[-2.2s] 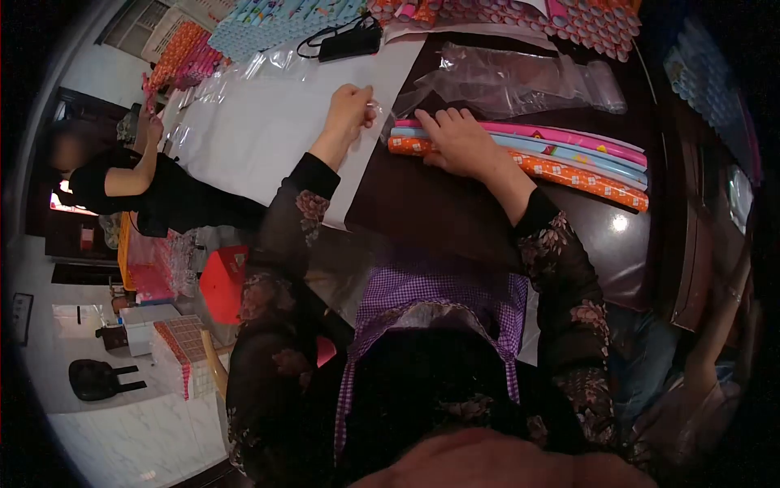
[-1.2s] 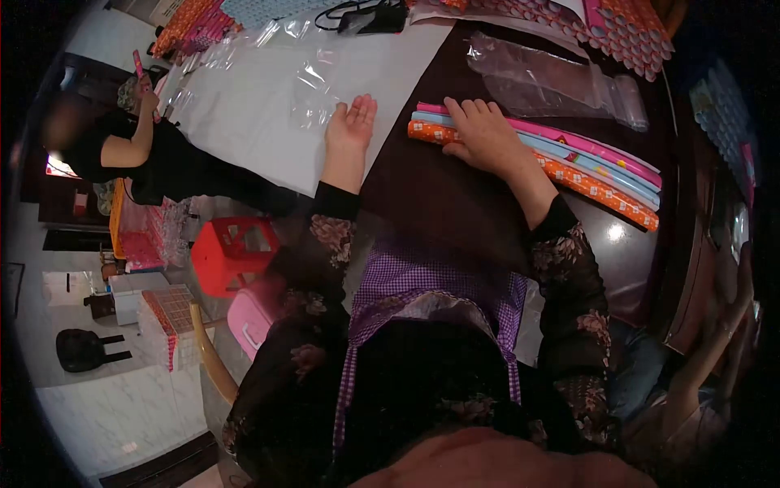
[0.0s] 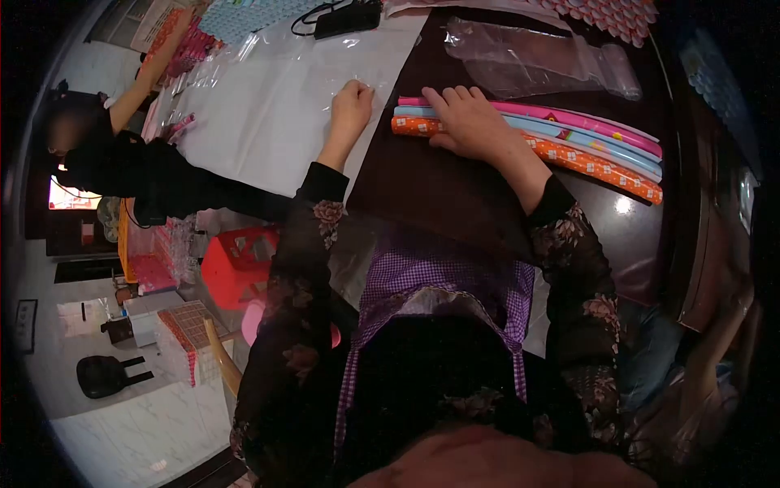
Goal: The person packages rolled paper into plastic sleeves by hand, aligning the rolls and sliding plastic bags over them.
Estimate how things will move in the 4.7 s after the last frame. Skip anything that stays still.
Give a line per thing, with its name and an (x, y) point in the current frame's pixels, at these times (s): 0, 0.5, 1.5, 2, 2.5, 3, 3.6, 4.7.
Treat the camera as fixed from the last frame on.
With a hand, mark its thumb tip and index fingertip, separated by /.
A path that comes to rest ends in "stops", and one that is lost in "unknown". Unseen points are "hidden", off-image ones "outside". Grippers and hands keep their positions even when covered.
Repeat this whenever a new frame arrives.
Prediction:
clear plastic sleeve: (335, 76) (360, 67) (359, 79) (353, 80) (339, 85) (348, 79) (348, 74) (339, 78)
left hand: (369, 87)/(364, 91) (402, 87)/(397, 83) (404, 111)/(402, 99) (392, 112)/(388, 98) (370, 100)/(365, 102) (380, 116)/(384, 123) (385, 103)/(385, 108) (385, 124)/(380, 122)
right hand: (436, 137)/(428, 89) (437, 137)/(415, 91) (437, 135)/(436, 98) (437, 134)/(434, 104) (418, 144)/(416, 118) (429, 129)/(429, 109) (425, 124)/(427, 102) (423, 124)/(424, 102)

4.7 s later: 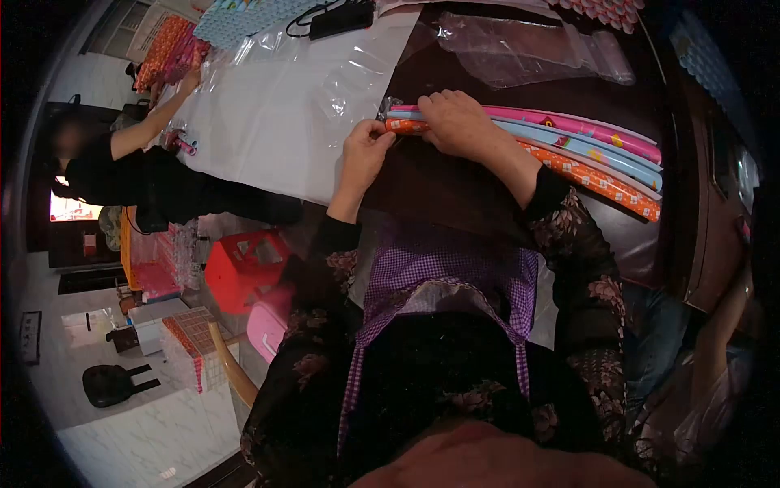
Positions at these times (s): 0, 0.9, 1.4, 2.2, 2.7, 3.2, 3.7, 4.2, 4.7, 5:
bundle of colorful paper rolls: (533, 144) (533, 144) (530, 141) (531, 142) (526, 141) (524, 141) (504, 131) (506, 134) stops
clear plastic sleeve: (345, 88) (343, 98) (344, 92) (320, 104) (307, 128) (291, 131) (298, 133) (307, 127) (334, 92) (334, 92)
left hand: (391, 132)/(386, 130) (405, 137)/(401, 130) (388, 123)/(387, 116) (293, 59)/(301, 61) (244, 125)/(220, 124) (407, 147)/(406, 100) (412, 142)/(409, 106) (420, 149)/(418, 108) (449, 156)/(449, 98) (459, 160)/(466, 90)
right hand: (428, 132)/(429, 111) (428, 130)/(429, 110) (425, 133)/(404, 103) (424, 133)/(410, 105) (423, 132)/(405, 103) (426, 131)/(409, 98) (510, 163)/(504, 99) (536, 159)/(529, 112) (532, 159)/(523, 112) (534, 164)/(529, 116)

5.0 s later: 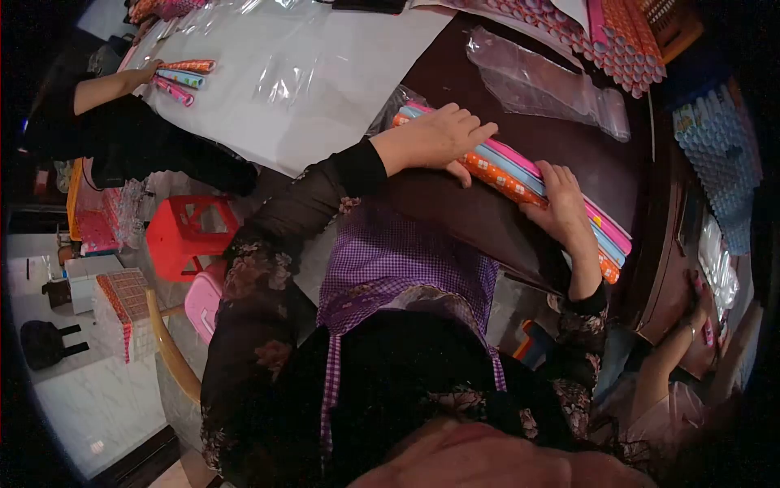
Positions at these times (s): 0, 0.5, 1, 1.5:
bundle of colorful paper rolls: (518, 177) (497, 155) (514, 171) (519, 181)
left hand: (464, 184)/(492, 122) (425, 151)/(432, 104) (460, 175)/(463, 129) (467, 186)/(473, 140)
right hand: (531, 206)/(540, 162) (537, 201)/(547, 162) (544, 216)/(555, 178) (541, 217)/(552, 179)

